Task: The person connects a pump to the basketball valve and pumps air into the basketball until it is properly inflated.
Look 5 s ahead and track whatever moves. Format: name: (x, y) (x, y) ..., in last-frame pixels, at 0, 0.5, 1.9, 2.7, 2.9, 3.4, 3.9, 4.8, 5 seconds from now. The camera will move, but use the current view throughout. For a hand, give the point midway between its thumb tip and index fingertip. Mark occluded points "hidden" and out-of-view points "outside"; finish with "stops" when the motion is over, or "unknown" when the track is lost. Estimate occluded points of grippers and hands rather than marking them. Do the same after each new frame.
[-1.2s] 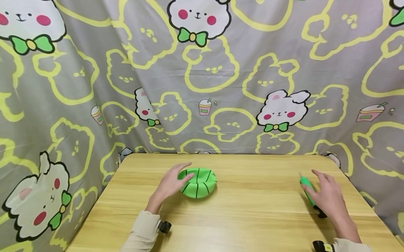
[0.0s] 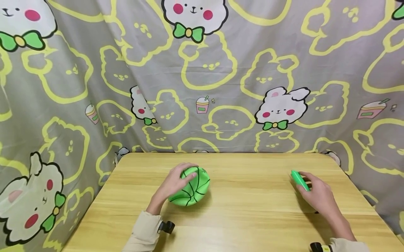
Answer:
green deflated basketball: (191, 187) (196, 192) (196, 198) (198, 198) (198, 197) (195, 198) stops
green hand pump with black plunger: (305, 187) (292, 179) (260, 188) (247, 195) (246, 195) stops
left hand: (198, 171) (203, 186) (206, 191) (206, 193) (206, 193) (208, 195) (209, 196) stops
right hand: (301, 180) (288, 172) (254, 186) (241, 194) (240, 196) (237, 197) stops

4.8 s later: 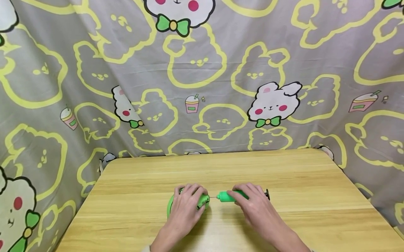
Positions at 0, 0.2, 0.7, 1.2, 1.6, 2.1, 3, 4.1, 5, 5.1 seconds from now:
green hand pump with black plunger: (241, 196) (241, 196) (239, 196) (238, 195) (237, 195) (236, 195) (231, 193) stops
left hand: (206, 201) (206, 202) (206, 202) (201, 199) (199, 198) (200, 198) (199, 199) (197, 196) (202, 199) (203, 200)
right hand: (233, 199) (232, 200) (234, 199) (231, 196) (227, 198) (225, 198) (222, 195) (229, 198) (225, 198) (225, 198)

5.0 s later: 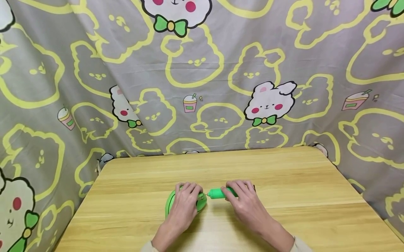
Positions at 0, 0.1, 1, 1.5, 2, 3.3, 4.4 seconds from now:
green deflated basketball: (186, 202) (185, 202) (185, 203) (186, 202) (186, 203) (179, 194) (166, 197)
green hand pump with black plunger: (229, 193) (229, 192) (227, 192) (225, 192) (223, 193) (213, 186) (207, 191)
left hand: (201, 197) (201, 197) (200, 198) (199, 198) (199, 198) (198, 186) (218, 196)
right hand: (224, 195) (223, 195) (219, 195) (216, 195) (215, 195) (221, 192) (222, 201)

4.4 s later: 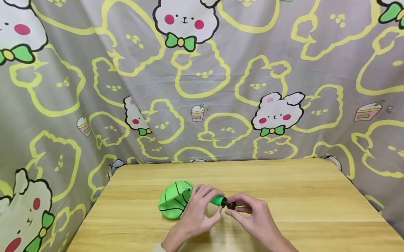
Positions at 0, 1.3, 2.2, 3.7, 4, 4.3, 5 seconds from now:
green hand pump with black plunger: (212, 199) (203, 192) (210, 198) (201, 192) (204, 195) (208, 198) (208, 199)
left hand: (223, 205) (216, 194) (223, 201) (214, 195) (217, 198) (220, 201) (221, 202)
right hand: (227, 209) (246, 198) (230, 205) (246, 198) (240, 201) (233, 204) (234, 207)

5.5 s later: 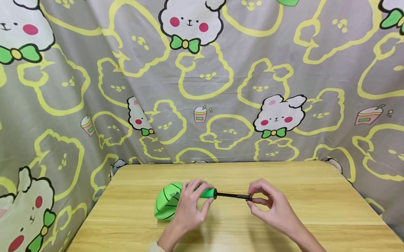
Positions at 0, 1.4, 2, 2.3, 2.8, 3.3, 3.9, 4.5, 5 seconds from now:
green hand pump with black plunger: (203, 193) (212, 201) (207, 197) (201, 192) (201, 192) (207, 198) (212, 200) (208, 198) (202, 194)
left hand: (215, 195) (225, 204) (220, 200) (214, 195) (214, 195) (220, 201) (225, 205) (220, 201) (213, 196)
right hand: (250, 201) (232, 208) (238, 204) (248, 200) (253, 199) (242, 204) (232, 208) (240, 206) (254, 202)

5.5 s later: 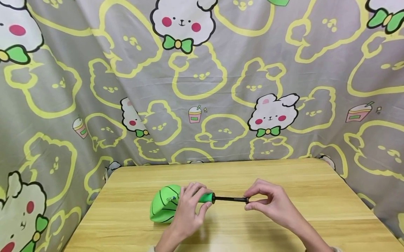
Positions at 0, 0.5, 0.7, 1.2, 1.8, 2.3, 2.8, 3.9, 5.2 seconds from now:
green hand pump with black plunger: (201, 197) (205, 201) (208, 203) (207, 201) (196, 194) (197, 194) (201, 198) (207, 199) (202, 198)
left hand: (213, 200) (219, 205) (221, 206) (219, 204) (208, 196) (208, 195) (213, 200) (220, 202) (216, 198)
right hand: (246, 205) (233, 207) (229, 208) (229, 208) (244, 200) (249, 198) (241, 203) (232, 205) (237, 201)

